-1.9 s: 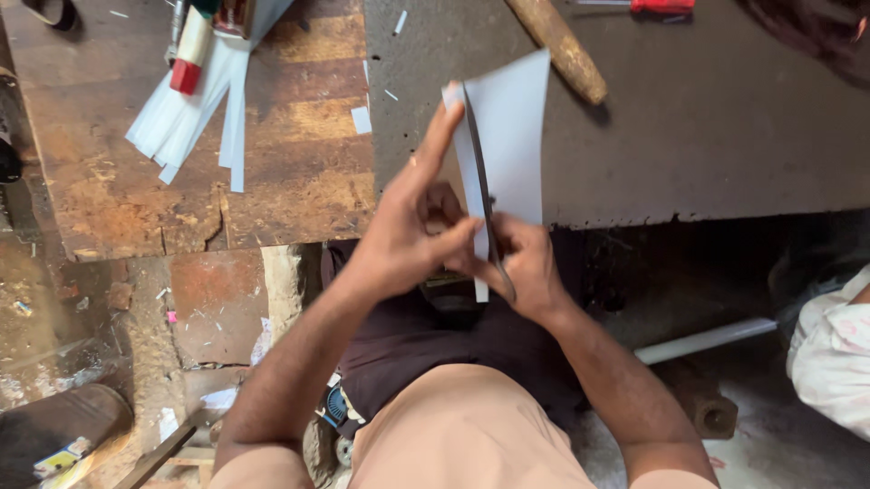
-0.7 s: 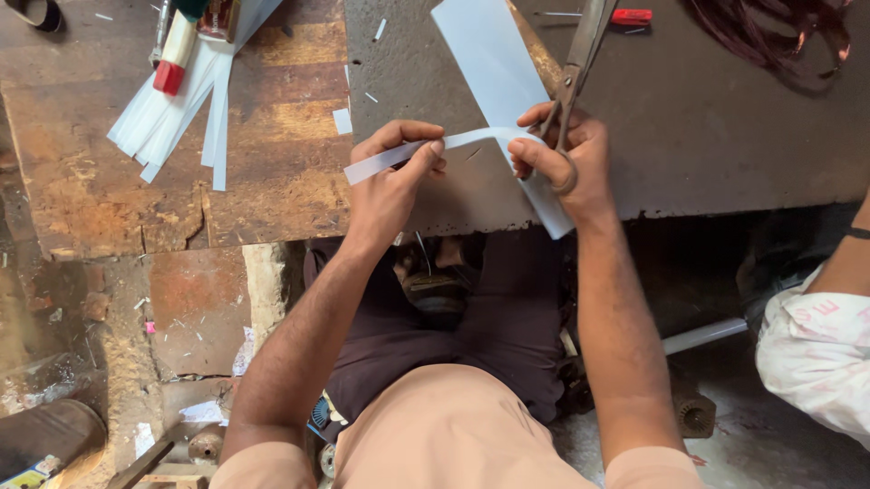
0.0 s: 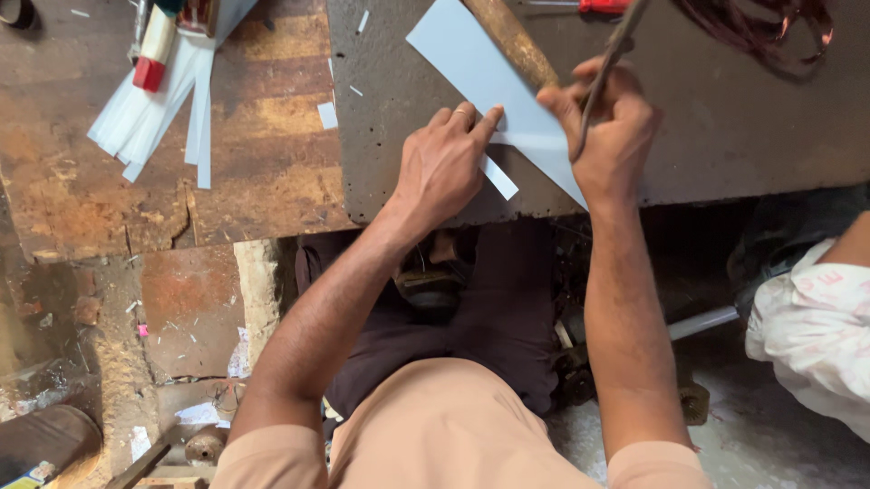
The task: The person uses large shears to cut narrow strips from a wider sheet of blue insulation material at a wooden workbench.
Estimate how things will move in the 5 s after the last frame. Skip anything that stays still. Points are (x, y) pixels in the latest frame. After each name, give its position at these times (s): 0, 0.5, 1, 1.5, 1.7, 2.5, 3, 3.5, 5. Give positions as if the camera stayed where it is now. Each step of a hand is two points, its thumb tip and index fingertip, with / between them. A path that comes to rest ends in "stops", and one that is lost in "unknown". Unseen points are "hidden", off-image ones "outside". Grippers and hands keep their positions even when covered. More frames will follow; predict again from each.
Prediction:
large metal shears: (618, 48) (528, 75) (562, 154) (536, 131) (502, 239) (473, 302) (475, 303) (480, 299) (480, 281)
narrow blue strip: (519, 140) (510, 143) (483, 187) (434, 153) (430, 144) (437, 144) (437, 140) (453, 146) (214, 89)
left hand: (466, 147)/(498, 101) (462, 155)/(494, 112) (477, 283)/(470, 237) (449, 251)/(448, 227) (449, 240)/(449, 219) (454, 243)/(457, 195) (455, 242)/(458, 194) (466, 256)/(469, 197) (234, 122)/(227, 97)
right hand: (541, 97)/(574, 81) (509, 121)/(543, 89) (485, 193)/(506, 187) (477, 184)/(497, 167) (466, 286)/(473, 285) (445, 354)/(464, 341) (448, 350)/(468, 343) (451, 343)/(473, 334) (443, 325)/(447, 307)

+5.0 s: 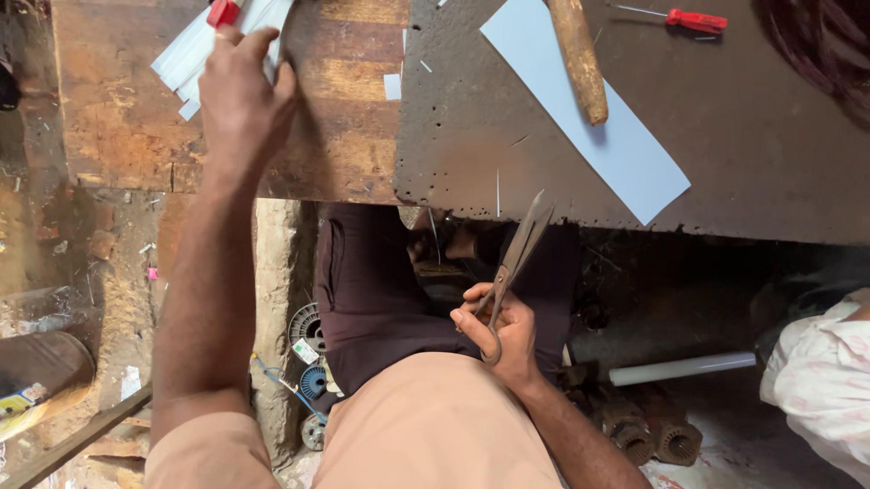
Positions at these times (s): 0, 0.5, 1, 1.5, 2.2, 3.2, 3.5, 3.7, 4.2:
large metal shears: (504, 276) (509, 274) (514, 274) (588, 318) (644, 257) (624, 287) (585, 257) (554, 255) (535, 213)
wide blue insulation sheet: (582, 111) (582, 111) (582, 111) (579, 100) (553, 120) (537, 126) (505, 135) stops
narrow blue strip: (272, 34) (290, 22) (253, 73) stops
wooden tool handle: (579, 58) (579, 58) (579, 58) (579, 58) (568, 69) (557, 75) (540, 81) (539, 81) (564, 93)
left hand: (284, 72)/(281, 45) (336, 62)/(301, 14) (358, 67)/(327, 22) (620, 232)/(632, 157) (507, 241)/(512, 230) (540, 229)/(537, 227) (481, 244)/(485, 228) (465, 246)/(470, 231) (465, 250)/(471, 229)
right hand: (460, 313)/(466, 297) (463, 310)/(470, 294) (468, 308)/(475, 293) (514, 312)/(535, 300) (578, 248)/(605, 240) (563, 275)/(583, 263) (534, 279)/(544, 260) (511, 291)/(515, 274) (508, 247)/(509, 254)

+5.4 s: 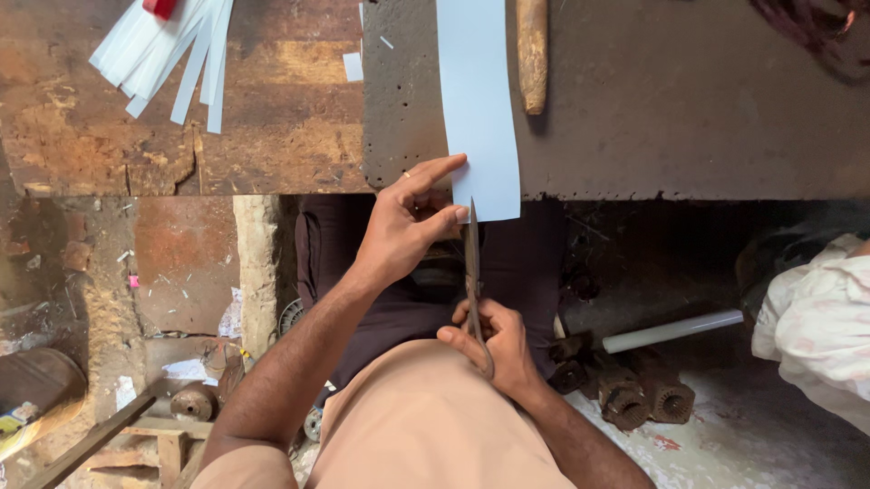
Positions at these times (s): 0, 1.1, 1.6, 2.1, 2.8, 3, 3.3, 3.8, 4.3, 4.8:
large metal shears: (473, 283) (473, 284) (474, 281) (474, 281) (476, 279) (477, 279) (477, 282) (479, 276) (481, 277) (484, 268)
wide blue insulation sheet: (477, 95) (480, 107) (480, 110) (478, 114) (483, 123) (482, 123) (482, 130) (490, 129) (492, 135) (497, 146)
narrow blue strip: hidden hidden hidden hidden (466, 224) (469, 227) (470, 236) (474, 247) (477, 247) (480, 261)
left hand: (467, 214)/(464, 159) (464, 218)/(464, 163) (466, 226)/(466, 166) (464, 220)/(462, 164) (466, 226)/(462, 158) (467, 232)/(463, 162) (469, 243)/(465, 172) (469, 214)/(466, 140) (472, 229)/(469, 154) (475, 249)/(472, 171)

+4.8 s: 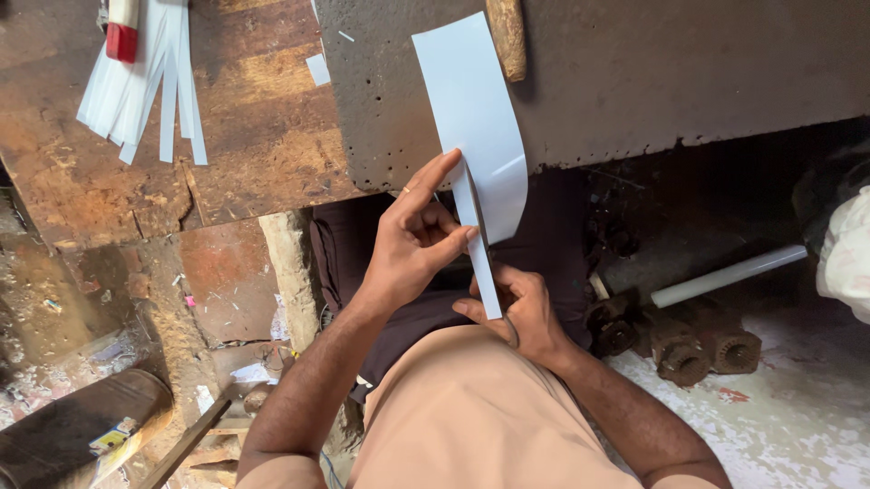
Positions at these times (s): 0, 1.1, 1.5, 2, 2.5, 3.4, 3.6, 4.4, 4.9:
large metal shears: (488, 251) (490, 250) (489, 248) (487, 249) (494, 245) (486, 209) (473, 167) (498, 34) outside
wide blue insulation sheet: (476, 122) (500, 123) (490, 115) (489, 138) (488, 141) (484, 145) (444, 116) (438, 60) (426, 77)
narrow blue strip: (477, 247) (483, 253) (482, 255) (465, 282) (482, 245) (479, 244) (461, 205) (482, 129) (484, 111)
left hand: (471, 235)/(454, 154) (470, 218)/(454, 130) (471, 230)/(453, 139) (468, 211)/(447, 119) (467, 194)/(445, 107) (468, 213)/(443, 105) (451, 165)/(410, 42) (441, 114)/(451, 96) (475, 115)/(475, 98)
right hand: (457, 308)/(480, 302) (462, 309)/(485, 304) (461, 304)/(486, 302) (462, 303)/(479, 290) (461, 306)/(487, 302) (454, 276)/(477, 262) (442, 235)/(453, 210) (461, 116)/(471, 104) (503, 84)/(515, 68)

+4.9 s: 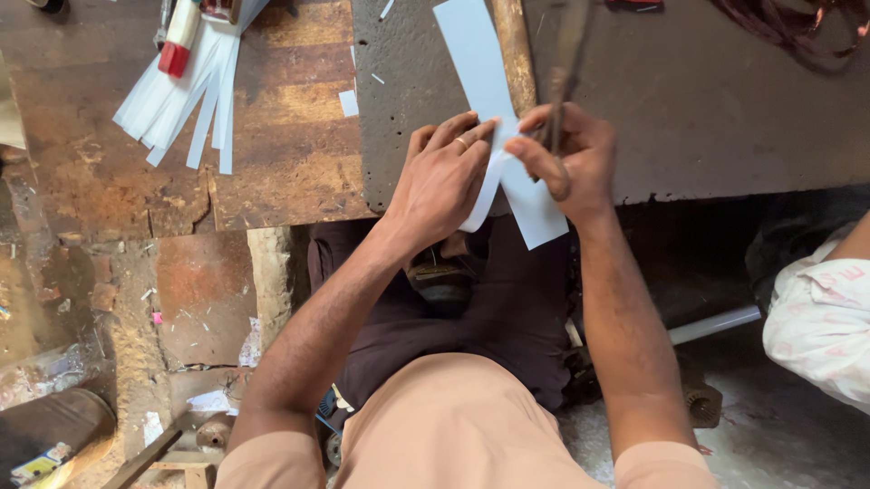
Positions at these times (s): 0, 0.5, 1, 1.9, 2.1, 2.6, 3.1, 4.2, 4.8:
large metal shears: (561, 79) (589, 161) (637, 196) (477, 294) stops
narrow blue strip: (495, 160) (459, 170) (555, 134) (426, 131) (430, 133) (431, 137) (430, 138) (438, 144) (440, 153)
left hand: (486, 163)/(487, 149) (437, 127)/(440, 119) (454, 262)/(448, 252) (448, 232)/(443, 189) (451, 234)/(448, 187) (451, 237)/(449, 188) (452, 237)/(448, 188) (461, 254)/(454, 195) (466, 271)/(450, 196)
right hand: (514, 140)/(524, 129) (527, 211)/(532, 202) (517, 202)/(549, 183) (453, 349)/(465, 341) (447, 355)/(463, 340) (444, 348)/(464, 341) (445, 348)/(465, 343) (449, 342)/(470, 336) (449, 340)/(470, 334)

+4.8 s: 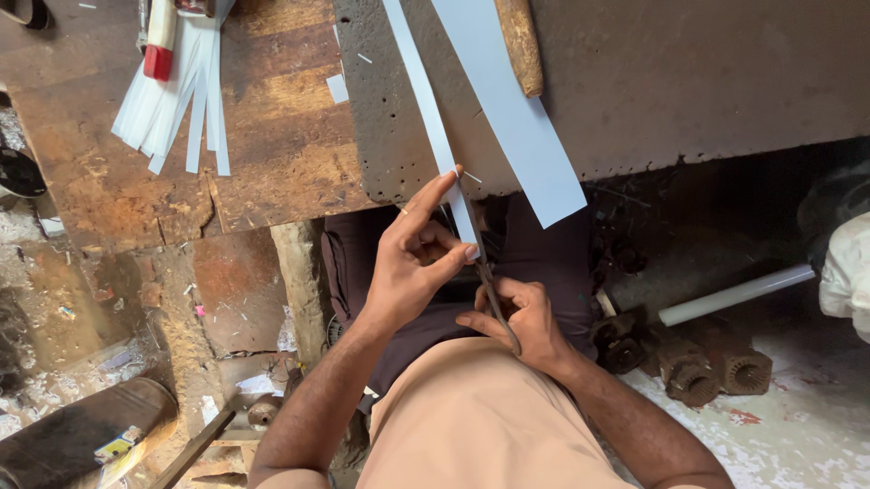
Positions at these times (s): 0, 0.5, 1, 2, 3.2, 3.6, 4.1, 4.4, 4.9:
large metal shears: (484, 269) (491, 258) (491, 254) (490, 245) (487, 235) (491, 241) stops
narrow blue strip: (434, 125) (455, 149) (457, 160) (463, 181) (471, 210) (478, 218) (486, 232) (483, 237) (489, 259)
left hand: (471, 252)/(449, 172) (474, 234)/(461, 156) (475, 245)/(454, 159) (476, 241)/(455, 156) (473, 229)/(449, 136) (480, 239)/(456, 147) (488, 258)/(465, 158) (475, 218)/(457, 129) (478, 246)/(463, 150)
right hand: (461, 321)/(483, 314) (464, 316)/(483, 299) (462, 312)/(485, 302) (463, 314)/(481, 294) stops

